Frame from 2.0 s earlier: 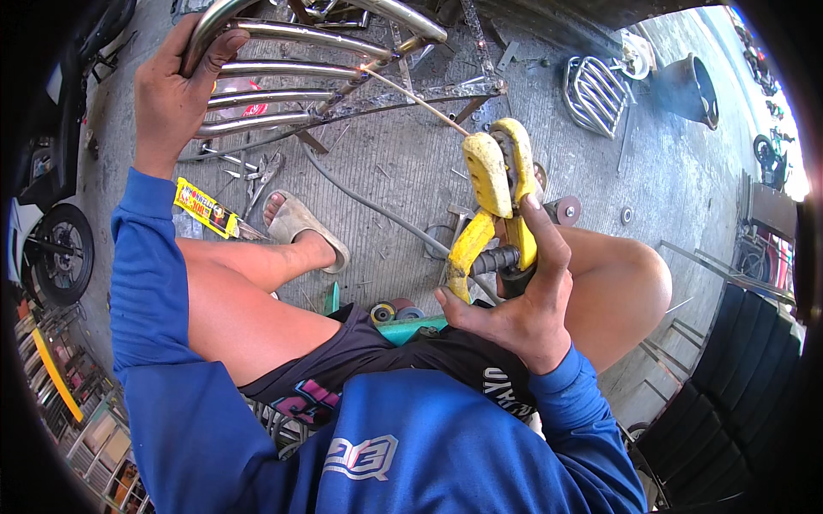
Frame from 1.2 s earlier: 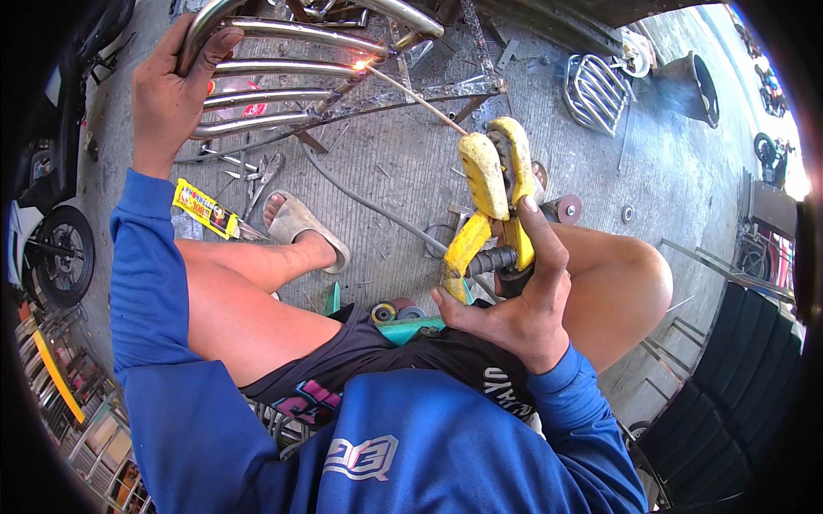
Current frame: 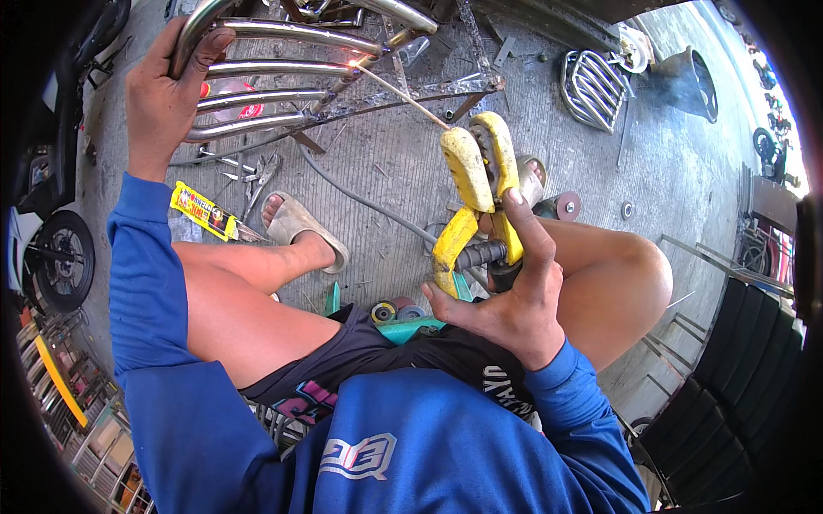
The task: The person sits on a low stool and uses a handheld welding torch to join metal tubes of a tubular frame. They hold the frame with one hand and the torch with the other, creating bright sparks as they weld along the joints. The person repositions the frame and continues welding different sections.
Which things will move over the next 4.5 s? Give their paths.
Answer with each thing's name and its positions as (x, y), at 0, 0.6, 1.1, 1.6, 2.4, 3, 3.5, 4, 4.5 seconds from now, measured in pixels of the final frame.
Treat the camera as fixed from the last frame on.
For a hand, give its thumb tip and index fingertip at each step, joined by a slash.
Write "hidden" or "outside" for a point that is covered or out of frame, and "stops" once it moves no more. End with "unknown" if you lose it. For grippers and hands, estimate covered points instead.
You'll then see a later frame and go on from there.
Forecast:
chrome tubular rack frame: (284, 60) (283, 60) (284, 60) (283, 60) (268, 72) (279, 56) stops
yellow welding electrode holder with rod: (486, 207) (485, 207) (478, 207) (486, 206) (479, 206) (471, 201) (468, 198) stops
left hand: (219, 40)/(212, 23) (219, 43)/(215, 23) (215, 39)/(209, 28) (219, 42)/(211, 25) (213, 36)/(207, 25) (213, 32)/(204, 23) (207, 26)/(205, 15) (215, 30)/(205, 20) (205, 24)/(201, 10)
right hand: (435, 288)/(511, 193) (432, 285)/(515, 192) (430, 285)/(507, 189) (431, 285)/(515, 192) (427, 282)/(506, 189) (421, 282)/(495, 188) (417, 287)/(486, 188) (418, 279)/(490, 185) (418, 278)/(483, 185)

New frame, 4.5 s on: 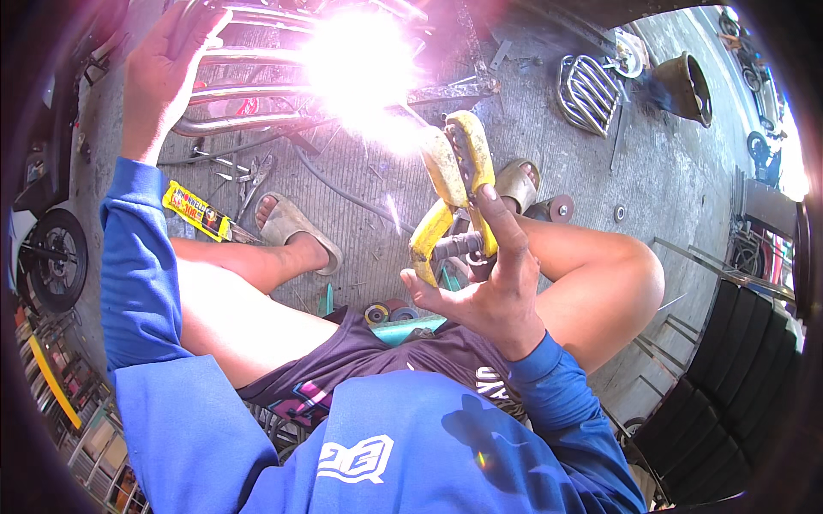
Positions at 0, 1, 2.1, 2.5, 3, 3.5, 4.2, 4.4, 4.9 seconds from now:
chrome tubular rack frame: (276, 54) (279, 55) (278, 55) (275, 55) (280, 59) (264, 90) (283, 62) stops
yellow welding electrode holder with rod: (462, 202) (460, 202) (457, 200) (513, 204) (512, 214) (512, 206) (504, 207) stops
left hand: (204, 21)/(201, 7) (212, 18)/(196, 2) (210, 23)/(205, 14) (211, 25)/(202, 17) (211, 43)/(200, 24) (206, 42)/(199, 21) (225, 49)/(213, 36) (225, 50)/(212, 41) (223, 46)/(210, 33)
right hand: (415, 281)/(481, 190) (413, 280)/(482, 186) (413, 273)/(483, 179) (449, 270)/(545, 193) (447, 280)/(549, 210) (447, 272)/(548, 197) (442, 277)/(538, 199) stops

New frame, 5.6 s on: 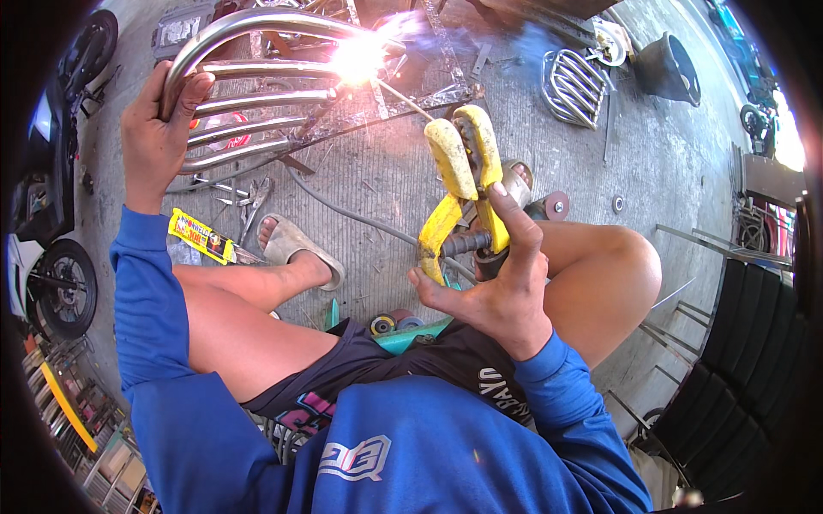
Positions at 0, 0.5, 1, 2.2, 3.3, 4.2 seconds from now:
chrome tubular rack frame: (264, 86) (263, 87) (263, 85) (256, 82) (247, 83) (239, 84)
yellow welding electrode holder with rod: (468, 198) (469, 198) (471, 199) (463, 195) (454, 187) (440, 200)
left hand: (203, 82)/(191, 72) (201, 86)/(187, 70) (200, 81)/(188, 72) (191, 75)/(182, 66) (176, 79)/(172, 75) (165, 83)/(165, 76)
right hand: (419, 280)/(496, 190) (418, 280)/(500, 191) (415, 282)/(495, 188) (410, 277)/(493, 186) (399, 271)/(489, 179) (387, 276)/(467, 191)

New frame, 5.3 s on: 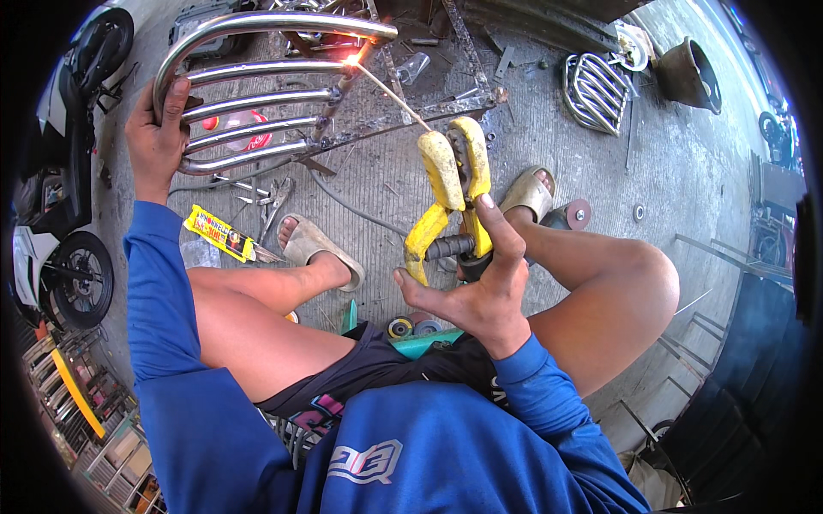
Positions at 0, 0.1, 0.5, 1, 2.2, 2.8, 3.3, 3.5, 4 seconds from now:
right hand: (403, 276)/(488, 196) (402, 273)/(490, 195) (402, 282)/(481, 198) (399, 280)/(478, 196) (404, 272)/(475, 194) (407, 264)/(489, 193) (401, 270)/(485, 190) (396, 274)/(473, 188) (403, 265)/(486, 187)

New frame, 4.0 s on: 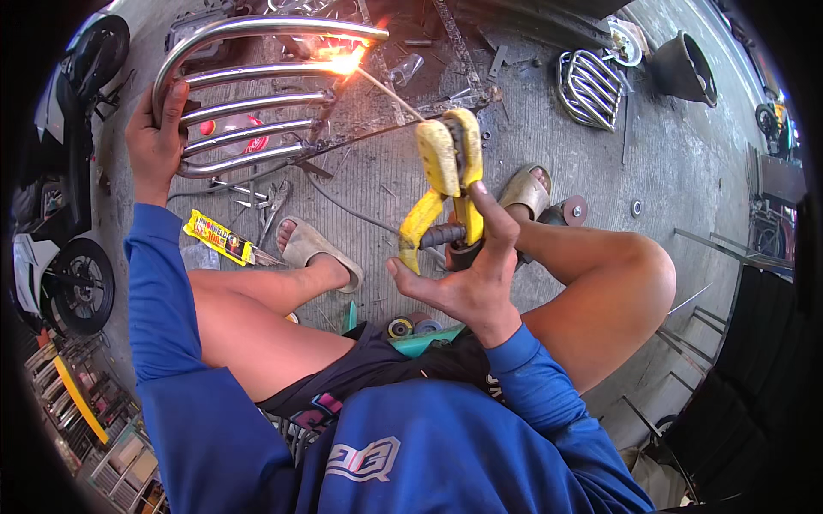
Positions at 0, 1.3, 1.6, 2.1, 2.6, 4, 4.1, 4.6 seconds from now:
chrome tubular rack frame: (253, 91) (289, 76) (297, 96) (270, 140) outside (493, 23) stops
yellow welding electrode holder with rod: (450, 195) (692, 229) (663, 222) (649, 245) (689, 246) (649, 283) (648, 281) (642, 284)
chrome tubular rack frame: (590, 87) (590, 87) (590, 87) (590, 87) (590, 87) (590, 87) (591, 94) (581, 102)
left hand: (180, 87)/(181, 81) (253, 40)/(232, 30) (307, 26)/(280, 4) (310, 38)/(288, 28) outside (558, 95)/(569, 83) (561, 104)/(567, 93) (543, 117)/(552, 116)
right hand: (397, 266)/(476, 187) (712, 228)/(685, 189) (659, 215)/(673, 175) (689, 199)/(657, 184) (728, 242)/(700, 205) (699, 253)/(669, 229) (705, 251)/(670, 223) (701, 260)/(665, 232)

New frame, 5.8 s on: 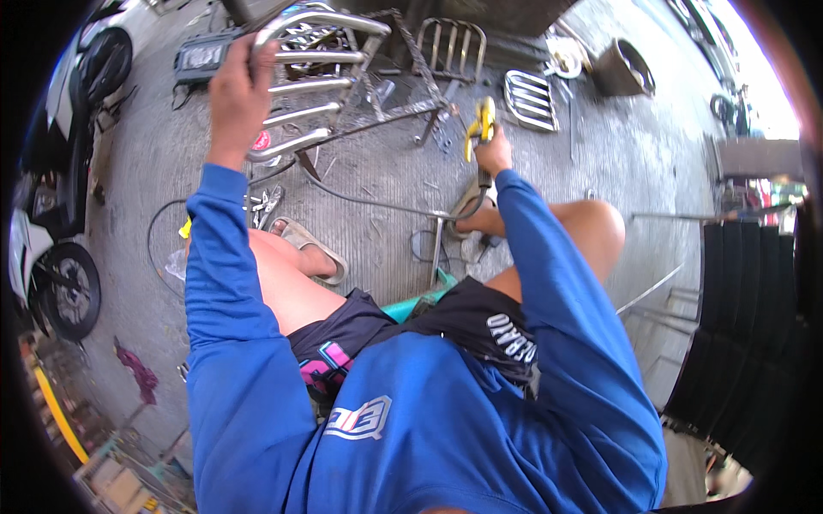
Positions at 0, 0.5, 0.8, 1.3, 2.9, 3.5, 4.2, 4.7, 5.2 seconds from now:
yellow welding electrode holder with rod: (484, 132) (471, 147) stops
chrome tubular rack frame: (309, 84) (301, 91) (311, 82) (318, 93) (331, 92) (314, 91) (324, 84) (331, 83) (331, 98)
metal hammer: (438, 240) (438, 240) (438, 240) (438, 240) (418, 161) (335, 144) (338, 139) (341, 143) (371, 119)
left hand: (279, 43)/(266, 38) (303, 58)/(288, 55) (310, 39)/(293, 36) (308, 27)/(290, 18) (351, 41)/(326, 20) (341, 32)/(320, 13) (354, 32)/(333, 13) (358, 39)/(347, 18) (362, 61)/(360, 46)
right hand: (476, 143)/(493, 121) (468, 164)/(470, 152) (562, 58)/(549, 56) (561, 496)/(585, 508) (412, 177)/(420, 175) (345, 156)/(358, 156) (343, 153)/(358, 155) (345, 160)/(359, 162) (362, 144)/(368, 145)

